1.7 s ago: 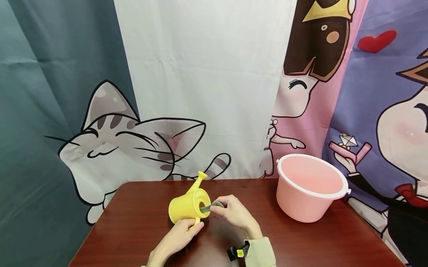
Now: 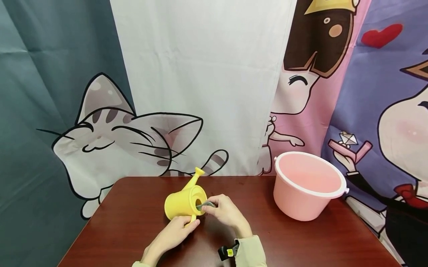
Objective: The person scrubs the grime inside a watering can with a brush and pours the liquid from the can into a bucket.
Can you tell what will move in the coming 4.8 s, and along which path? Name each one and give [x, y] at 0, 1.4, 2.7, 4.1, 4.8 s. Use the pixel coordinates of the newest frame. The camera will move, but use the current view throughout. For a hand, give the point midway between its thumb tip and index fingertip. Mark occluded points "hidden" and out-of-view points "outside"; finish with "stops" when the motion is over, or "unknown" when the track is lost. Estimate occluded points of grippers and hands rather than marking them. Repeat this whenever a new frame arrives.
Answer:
right hand: [202, 210] [201, 209] [216, 205] [209, 206] [212, 203]

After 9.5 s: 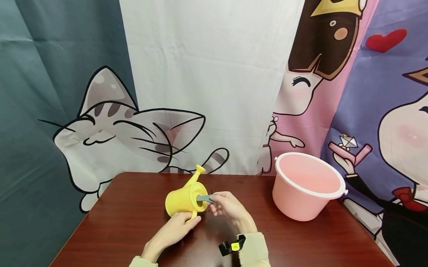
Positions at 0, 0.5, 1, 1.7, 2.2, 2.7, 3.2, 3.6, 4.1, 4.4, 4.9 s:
right hand: [208, 201] [201, 202] [206, 200] [201, 201] [200, 202] [208, 201] [204, 201] [198, 203] [201, 204] [202, 205] [203, 201]

